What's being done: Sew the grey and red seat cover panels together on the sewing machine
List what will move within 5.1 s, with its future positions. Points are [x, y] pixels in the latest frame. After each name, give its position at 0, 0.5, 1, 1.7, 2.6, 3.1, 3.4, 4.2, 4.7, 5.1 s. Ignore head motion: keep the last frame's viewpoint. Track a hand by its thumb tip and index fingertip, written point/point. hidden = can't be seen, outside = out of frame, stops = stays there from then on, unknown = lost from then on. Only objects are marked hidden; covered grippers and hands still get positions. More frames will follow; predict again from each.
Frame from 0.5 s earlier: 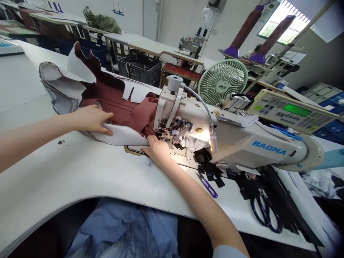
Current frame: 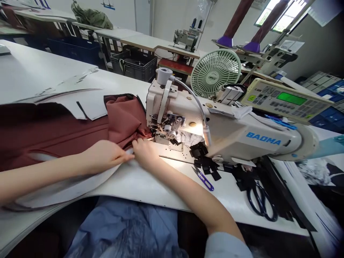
red seat cover with white backing: [75, 135] [85, 132] [108, 129] [98, 129] [93, 130] [93, 131] [97, 125] [98, 124] [94, 127] [94, 127]
small black fabric tab: hidden hidden hidden [235, 173] [151, 140] [151, 138] [152, 135] hidden hidden hidden
small black fabric tab: hidden hidden hidden hidden hidden hidden hidden [194, 153] [151, 142] [149, 143]
left hand: [132, 153]/[116, 162] [142, 142]/[148, 140] [149, 151]/[153, 145] [151, 148]/[154, 143] [148, 141]/[151, 141] [148, 139]/[151, 139] [149, 132]/[150, 133] [147, 146]/[144, 149] [147, 146]/[148, 140] [146, 140]/[150, 141]
right hand: [136, 147]/[136, 146] [146, 162]/[140, 158] [188, 173]/[184, 167] [228, 173]/[234, 169] [148, 156]/[144, 156] [148, 160]/[147, 164] [152, 153]/[149, 154] [202, 157]/[195, 151] [155, 145]/[152, 145] [141, 158]/[139, 156]

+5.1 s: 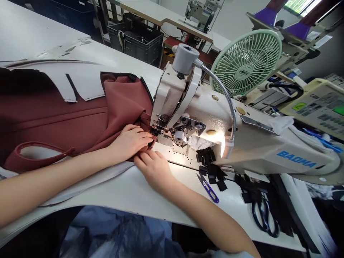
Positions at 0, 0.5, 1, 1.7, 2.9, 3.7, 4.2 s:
red seat cover with white backing: [81, 122] [88, 120] [90, 110] [80, 109] outside outside outside
small black fabric tab: [150, 144] [153, 137] [154, 131] hidden hidden hidden hidden
left hand: [147, 141]/[152, 142] [148, 138]/[154, 142] [151, 129]/[150, 131] [153, 128]/[152, 130] [6, 206]/[30, 189] [105, 146]/[107, 144] unknown
right hand: [140, 162]/[138, 159] [141, 162]/[139, 161] [149, 151]/[146, 151] [145, 154]/[143, 151] [146, 154]/[138, 149] [147, 152]/[142, 150] [92, 156]/[118, 154]

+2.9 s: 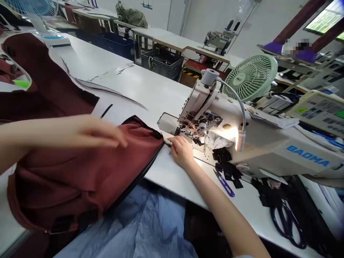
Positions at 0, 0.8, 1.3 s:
red seat cover with white backing: [75, 161] [69, 172] [71, 151]
left hand: [102, 153]/[108, 149] [148, 132]/[147, 133] unknown
right hand: [173, 144]/[167, 140] [173, 144]/[169, 142] [138, 138]/[152, 142]

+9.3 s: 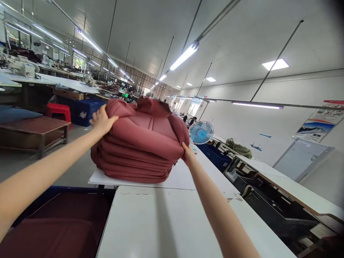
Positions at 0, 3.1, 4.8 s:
left hand: [119, 115]/[107, 105] outside outside

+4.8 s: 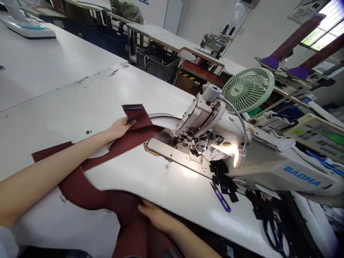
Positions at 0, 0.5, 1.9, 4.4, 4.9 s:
narrow red seat cover panel with flaps: [86, 176] [72, 184] [89, 167] [107, 220] [107, 220]
left hand: [136, 119]/[136, 121] [122, 128]/[121, 130] unknown
right hand: [135, 216]/[131, 200] [150, 139]/[144, 128] [142, 141]/[138, 135] [147, 144]/[146, 139] [161, 142]/[159, 136]

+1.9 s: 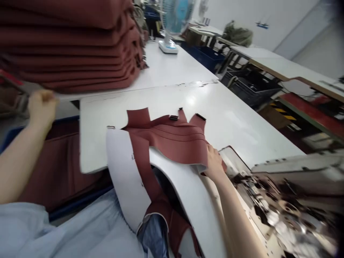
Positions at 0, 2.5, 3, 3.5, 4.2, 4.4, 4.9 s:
narrow red seat cover panel with flaps: [150, 147] [140, 195] stops
grey seat cover panel: hidden [179, 133] [180, 131] [179, 130] [186, 132] [190, 134] [197, 139]
left hand: [69, 98]/[58, 96] [219, 169]/[213, 165] [208, 171]/[208, 169] [209, 172]/[207, 169] [215, 172]/[218, 171] [223, 175]/[224, 175] [223, 177]/[226, 180]
right hand: [202, 157]/[200, 149] [204, 163]/[205, 158] [222, 172]/[221, 164] [223, 173]/[217, 172] [218, 185]/[216, 177] [219, 185]/[214, 179] [219, 189]/[212, 185]

